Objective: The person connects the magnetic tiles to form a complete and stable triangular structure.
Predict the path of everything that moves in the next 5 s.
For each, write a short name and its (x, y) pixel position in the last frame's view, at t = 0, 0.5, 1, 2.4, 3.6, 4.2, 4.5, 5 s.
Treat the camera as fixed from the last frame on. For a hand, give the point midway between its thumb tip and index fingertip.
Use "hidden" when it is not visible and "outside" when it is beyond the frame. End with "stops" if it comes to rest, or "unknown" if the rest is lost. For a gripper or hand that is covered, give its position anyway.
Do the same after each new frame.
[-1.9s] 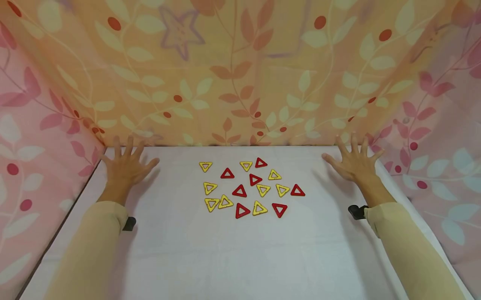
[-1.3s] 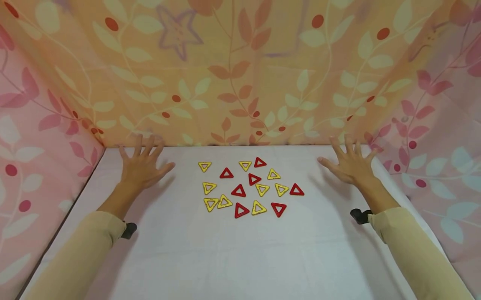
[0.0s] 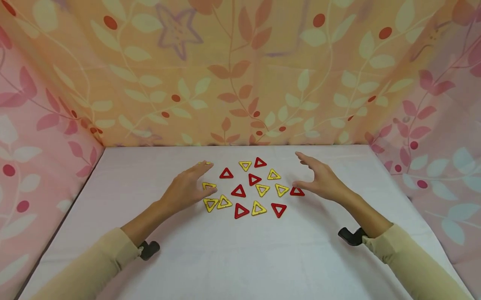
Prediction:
left hand: (213, 178) (229, 190) (236, 197) (243, 207) stops
right hand: (294, 169) (281, 181) (270, 191) (258, 203) (256, 206) (255, 208) stops

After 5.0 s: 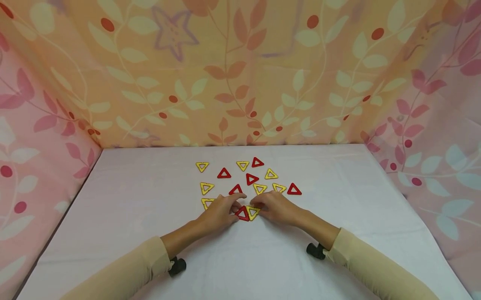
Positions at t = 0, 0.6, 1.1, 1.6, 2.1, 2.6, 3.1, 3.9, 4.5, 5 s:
red triangular magnetic tile: (274, 208) (274, 208) (274, 208) (274, 208) (274, 208) (274, 208) (276, 208) (269, 206) (263, 205) (260, 205)
right hand: (252, 211) (251, 213) (251, 213) (251, 212) (250, 212) (260, 205) (276, 206) (269, 207) (262, 205) (260, 205)

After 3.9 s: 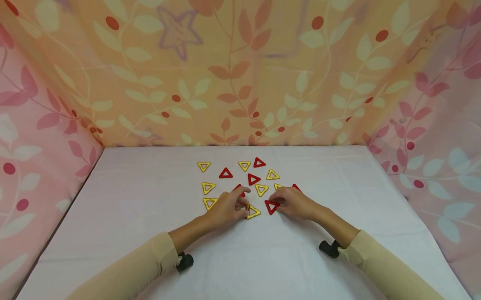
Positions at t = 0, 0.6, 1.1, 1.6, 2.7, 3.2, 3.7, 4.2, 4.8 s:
red triangular magnetic tile: (271, 207) (265, 205) (262, 206) (261, 205) (258, 204) (256, 206) (255, 206) stops
right hand: (271, 207) (264, 205) (262, 205) (262, 204) (260, 205) (258, 205) (255, 210) (254, 214) (253, 215)

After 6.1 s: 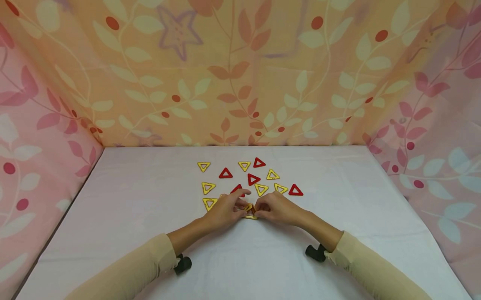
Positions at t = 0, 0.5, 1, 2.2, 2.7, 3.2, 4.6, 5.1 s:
yellow triangular magnetic tile: hidden hidden hidden (223, 202) (223, 202) (224, 202) (236, 210) (240, 212)
left hand: (249, 206) (249, 204) (249, 203) (230, 187) (215, 197) (222, 198) (236, 206) (240, 206)

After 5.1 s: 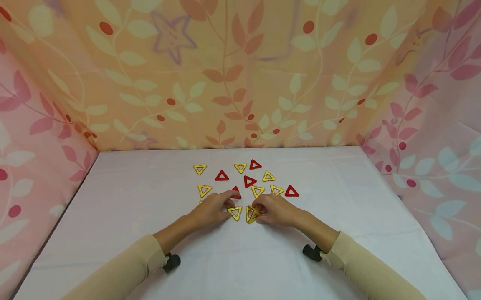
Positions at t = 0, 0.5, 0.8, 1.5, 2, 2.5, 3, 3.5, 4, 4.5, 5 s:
red triangular magnetic tile: hidden hidden hidden hidden hidden hidden (249, 212) (248, 213) (246, 216) (246, 223) (246, 231)
yellow triangular magnetic tile: (252, 214) (252, 214) (252, 214) (253, 214) (253, 215) (253, 215) (254, 216) (254, 217) (252, 220) (251, 229) (251, 236)
yellow triangular magnetic tile: (236, 213) (241, 214) (242, 214) (242, 213) (246, 214) (248, 214) (250, 214) (251, 214) (253, 214) (253, 223) (253, 230)
left hand: (236, 208) (238, 208) (239, 208) (240, 205) (246, 205) (249, 205) (251, 206) (251, 209) (249, 218) (249, 227) (248, 234)
right hand: (252, 216) (252, 216) (252, 216) (253, 216) (253, 216) (253, 216) (253, 216) (252, 216) (253, 219) (252, 228) (253, 235)

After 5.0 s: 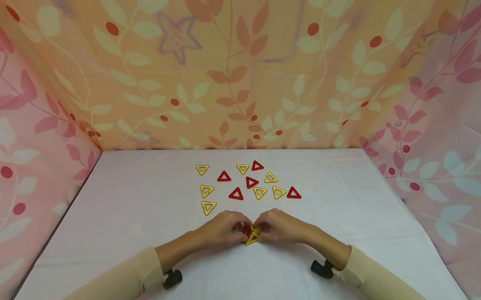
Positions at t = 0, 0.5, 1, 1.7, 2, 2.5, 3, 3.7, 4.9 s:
yellow triangular magnetic tile: (208, 207) (208, 207) (208, 207) (209, 207) (210, 208) (211, 207) (217, 208) (227, 209) (235, 209)
yellow triangular magnetic tile: (260, 193) (260, 193) (260, 193) (260, 193) (259, 193) (259, 194) (258, 197) (258, 205) (254, 209)
left hand: (250, 235) (249, 239) (239, 229) (209, 205) (211, 206) (212, 207) (219, 208) (228, 208) (238, 209)
right hand: (255, 236) (255, 242) (259, 218) (262, 195) (262, 195) (260, 195) (258, 197) (257, 205) (253, 209)

